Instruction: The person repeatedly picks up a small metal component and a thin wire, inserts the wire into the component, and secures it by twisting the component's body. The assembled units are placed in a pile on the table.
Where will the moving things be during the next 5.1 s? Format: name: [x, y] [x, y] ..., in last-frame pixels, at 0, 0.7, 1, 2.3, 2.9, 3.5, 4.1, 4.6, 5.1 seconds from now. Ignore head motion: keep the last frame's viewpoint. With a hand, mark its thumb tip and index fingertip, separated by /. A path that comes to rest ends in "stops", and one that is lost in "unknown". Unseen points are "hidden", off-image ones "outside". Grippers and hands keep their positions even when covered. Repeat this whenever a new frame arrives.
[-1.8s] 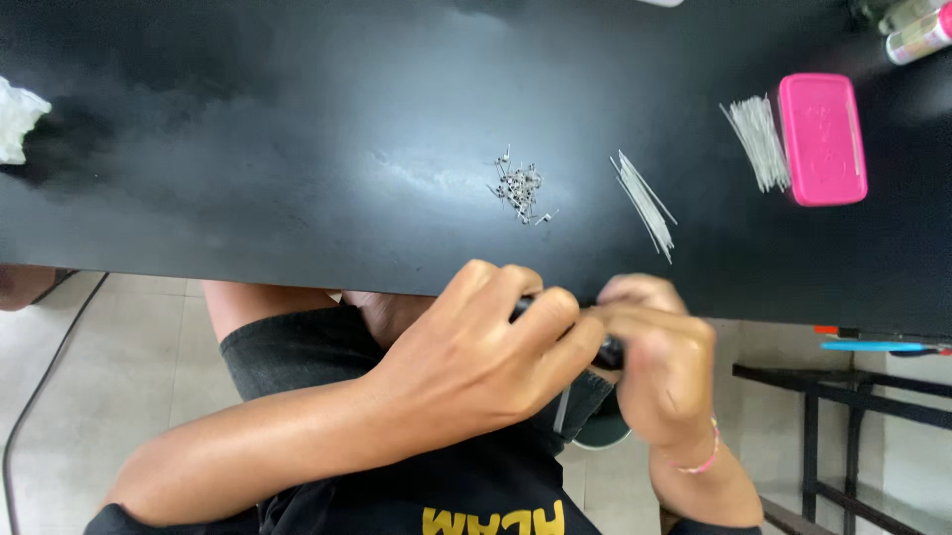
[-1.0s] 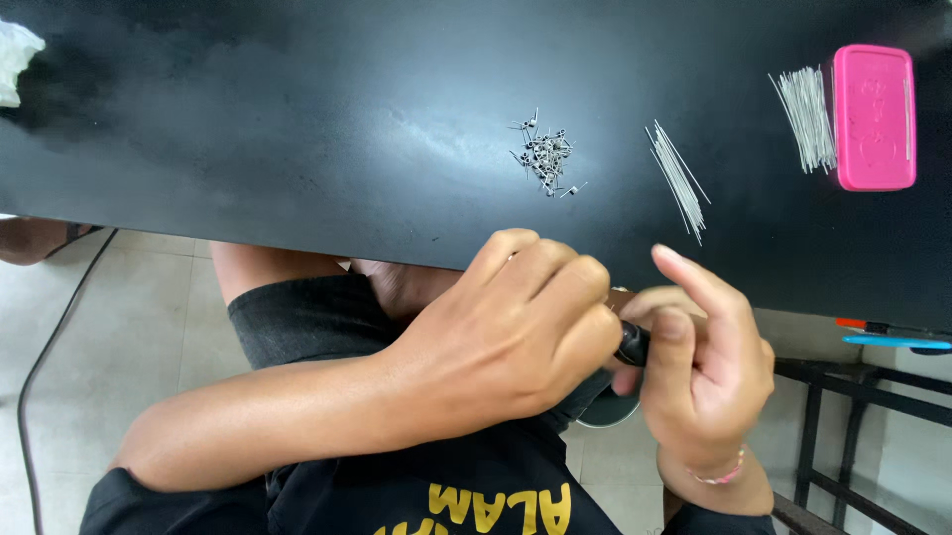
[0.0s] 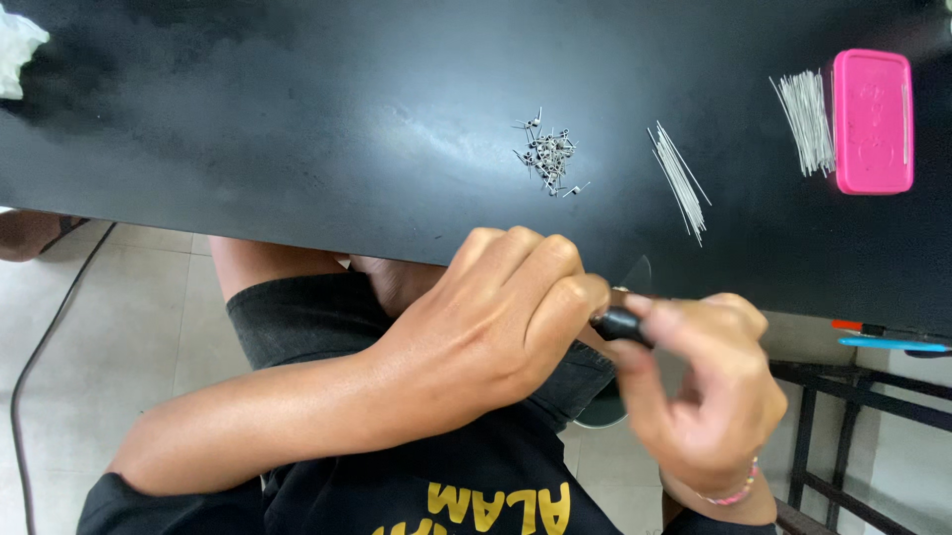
black-handled coiling tool with metal rod: [548, 286] [544, 284] [566, 297] hidden [535, 279] [585, 296] [595, 247] [602, 210] [598, 360]
short black winding handle: [623, 325] [621, 360] [610, 326] [604, 323] [635, 344] [673, 318] [708, 227] [688, 313] [646, 376]
thin silver wire: [635, 276] hidden hidden hidden hidden [609, 304] hidden hidden hidden
thin silver wire: hidden hidden hidden hidden hidden hidden hidden [626, 272] [634, 356]
left hand: [581, 290]/[589, 290] [588, 299]/[581, 325] [569, 292]/[594, 301] [577, 303]/[586, 300] [565, 278]/[572, 305] [589, 327]/[624, 256] [566, 204]/[512, 136] [602, 250]/[593, 255] [572, 329]/[568, 319]
right hand: [595, 341]/[625, 352] [637, 339]/[621, 263] [608, 346]/[633, 308] [612, 344]/[621, 344] [616, 343]/[610, 288] [630, 343]/[687, 255] [695, 193]/[695, 206] [640, 276]/[635, 290] [691, 363]/[679, 348]

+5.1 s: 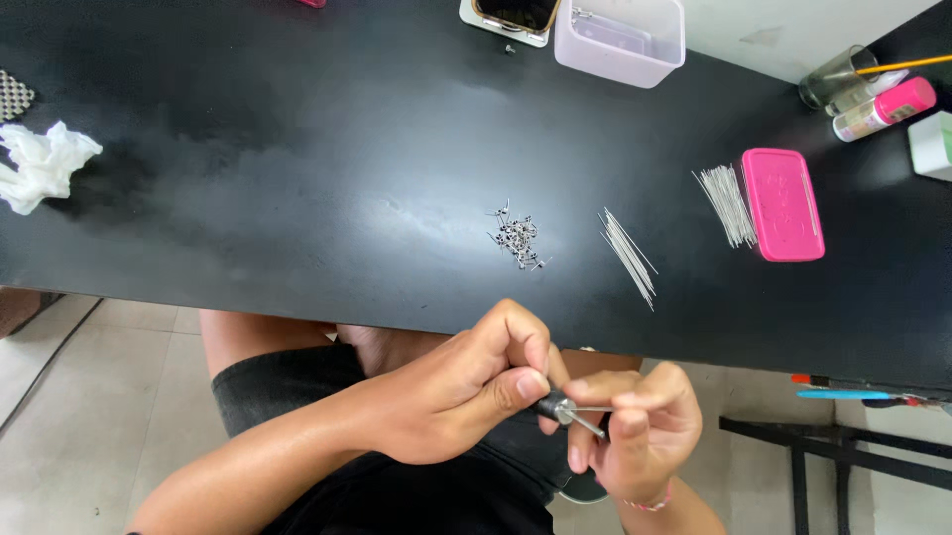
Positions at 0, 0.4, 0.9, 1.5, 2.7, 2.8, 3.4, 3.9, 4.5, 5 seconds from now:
black-handled coiling tool with metal rod: [555, 406] [561, 407] [563, 405] [551, 367] [537, 354] [535, 354] [519, 353] [511, 344] stops
short black winding handle: [607, 427] [612, 413] [619, 397] [626, 378] [594, 384] [594, 390] [601, 416] [596, 400] [598, 409] [591, 398]
thin silver wire: [595, 409] [597, 426] [588, 422] [591, 327] [573, 394] [569, 396] hidden hidden hidden hidden
left hand: [532, 380]/[532, 374] [538, 382]/[541, 387] [560, 418]/[607, 431] [560, 378]/[582, 360] [574, 368]/[576, 347] [571, 377]/[576, 359] [578, 366]/[563, 383] [552, 352]/[562, 362] [560, 354]/[548, 377] [569, 371]/[538, 384]
right hand: [641, 411]/[632, 400] [613, 436]/[617, 427] [602, 438]/[604, 429] [635, 381]/[632, 360] [592, 392]/[602, 365] [589, 404]/[601, 378] [618, 370]/[579, 341] [636, 430]/[572, 339] [626, 372]/[600, 335] [612, 399]/[579, 313]

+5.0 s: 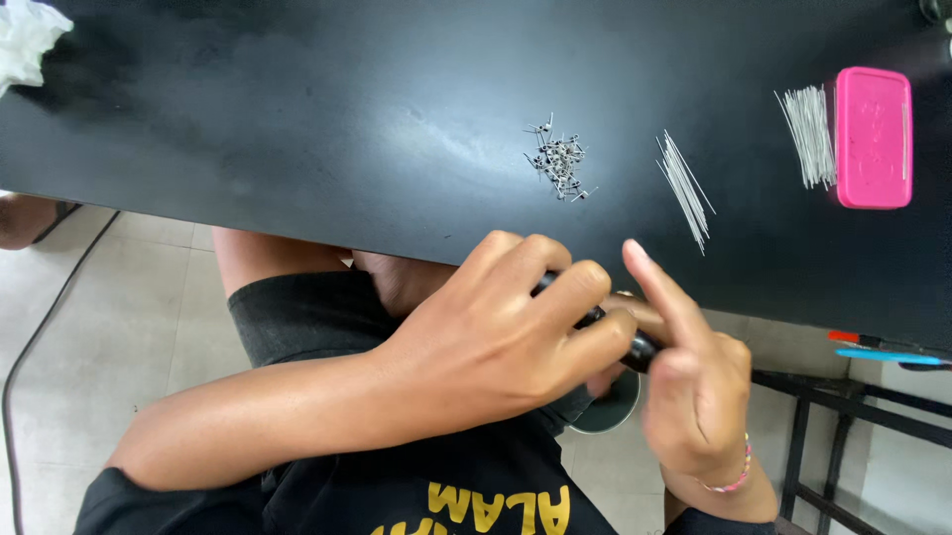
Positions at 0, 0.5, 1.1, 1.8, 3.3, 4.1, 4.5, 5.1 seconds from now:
black-handled coiling tool with metal rod: [546, 282] [542, 281] [548, 284] [540, 280] hidden [586, 228] [621, 360] [610, 354]
short black winding handle: [640, 351] [632, 346] [630, 360] [630, 355] [720, 235] [711, 354] [705, 340] [696, 319]
thin silver wire: hidden hidden hidden hidden hidden [651, 268] [655, 374] [640, 376]
left hand: [620, 319]/[582, 331] [583, 293]/[564, 330] [611, 308]/[589, 333] [596, 297]/[583, 323] [570, 213]/[523, 134] [599, 248]/[626, 212] [609, 328]/[597, 328] [614, 367]/[661, 350]
right hand: [670, 355]/[631, 252] [675, 333]/[692, 259] [661, 351]/[622, 257] [665, 324]/[650, 258] [713, 204]/[710, 209] [694, 296]/[645, 314] [708, 385]/[705, 371] [669, 394]/[663, 385]

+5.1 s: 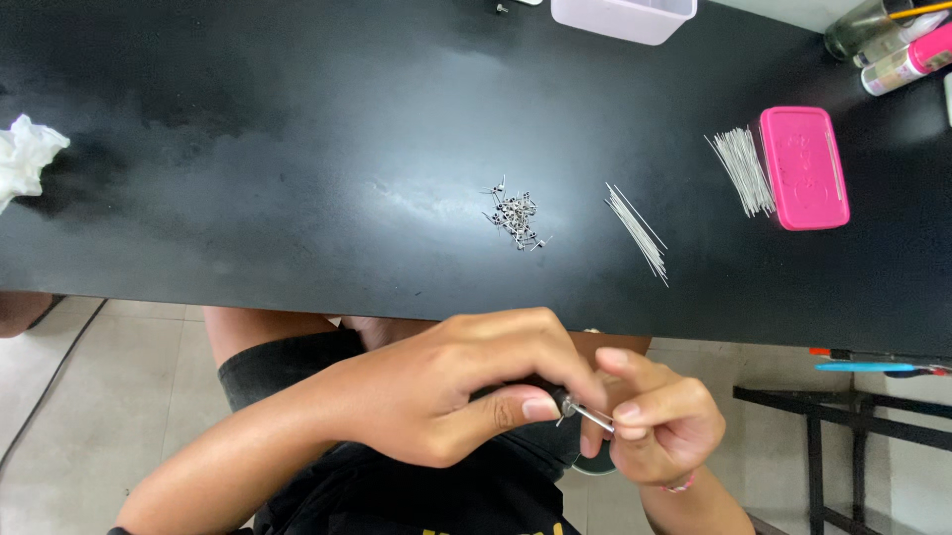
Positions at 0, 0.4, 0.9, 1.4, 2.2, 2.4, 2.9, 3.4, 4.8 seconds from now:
black-handled coiling tool with metal rod: [547, 395] [545, 344] [549, 357] [529, 338] [521, 337] [519, 336] [513, 335] hidden [507, 340]
short black winding handle: [644, 351] [636, 338] [604, 364] [603, 368] [593, 361] [599, 378] [598, 390] [591, 372] [602, 411]
thin silver wire: [591, 412] [594, 294] [583, 299] [574, 424] [597, 306] [575, 348] [595, 398] hidden hidden
left hand: [548, 407]/[594, 387] [548, 353]/[577, 326] [559, 370]/[585, 350] [571, 353]/[565, 339] [548, 334]/[564, 327] [552, 340]/[534, 371] [578, 355]/[570, 350] [552, 344]/[538, 358] [575, 367]/[555, 373]
right hand: [629, 425]/[623, 418] [639, 345]/[629, 309] [586, 379]/[627, 345] [592, 311]/[610, 386] [573, 373]/[596, 363] [635, 339]/[605, 302] [620, 375]/[583, 303] [590, 381]/[618, 329] [626, 364]/[599, 315]

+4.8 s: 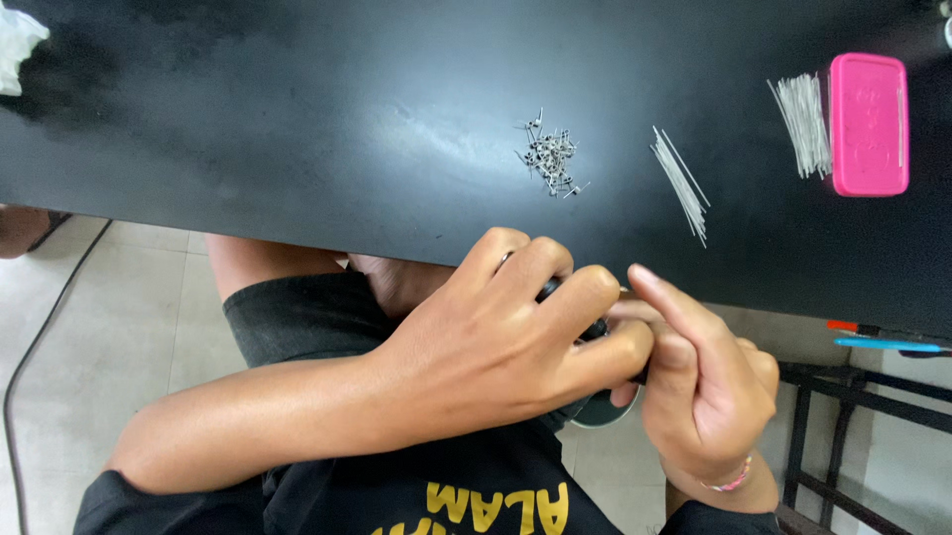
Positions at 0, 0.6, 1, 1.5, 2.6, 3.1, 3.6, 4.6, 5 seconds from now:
black-handled coiling tool with metal rod: [549, 288] [569, 300] [537, 273] hidden hidden [547, 181] [606, 194] [602, 345] [620, 332]
short black winding handle: [640, 372] [635, 339] [630, 342] [652, 346] [713, 223] [711, 224] [699, 329] hidden hidden
thin silver wire: hidden hidden hidden hidden hidden hidden [636, 272] [636, 370] [642, 347]
left hand: [628, 323]/[602, 328] [584, 289]/[603, 298] [579, 284]/[567, 325] [622, 311]/[651, 289] [572, 190]/[524, 115] [568, 215]/[551, 181] [604, 242]/[606, 245] [601, 347]/[600, 332] [610, 354]/[661, 355]
right hand: [675, 323]/[645, 268] [643, 367]/[647, 273] [668, 311]/[672, 231] [689, 296]/[643, 222] [702, 190]/[701, 200] [706, 187]/[703, 191] [674, 283]/[660, 287] [669, 392]/[663, 377] [685, 357]/[673, 351]

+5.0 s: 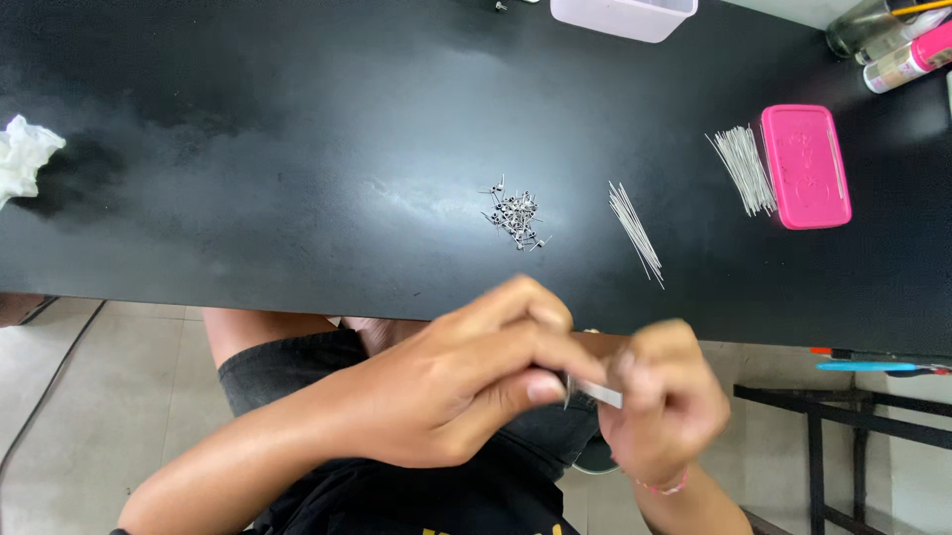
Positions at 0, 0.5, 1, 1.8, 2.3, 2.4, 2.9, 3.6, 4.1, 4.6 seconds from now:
black-handled coiling tool with metal rod: [561, 380] [548, 361] [532, 355] [528, 340] [511, 331] [507, 330] [498, 331] [500, 336] [528, 351] [499, 331]
short black winding handle: hidden [637, 367] [612, 364] [592, 374] [592, 383] [591, 399] [593, 390] [590, 403] [593, 382] [594, 402]
thin silver wire: [592, 391] [596, 311] [574, 306] [597, 339] [609, 345] hidden hidden hidden hidden hidden
left hand: [551, 401]/[600, 398] [560, 374]/[579, 350] [561, 372]/[585, 343] [570, 364]/[567, 346] [564, 339]/[522, 374] [578, 353]/[557, 352] [530, 329]/[525, 372] [544, 338]/[537, 366] [543, 339]/[555, 342] [546, 341]/[535, 366]
right hand: [638, 397]/[630, 392] [636, 376]/[649, 345] [586, 374]/[619, 330] [591, 384]/[600, 361] [618, 338]/[594, 297] [610, 348]/[582, 314] [609, 405]/[563, 321] [622, 357]/[582, 337] [616, 430]/[578, 331] [623, 352]/[615, 291]

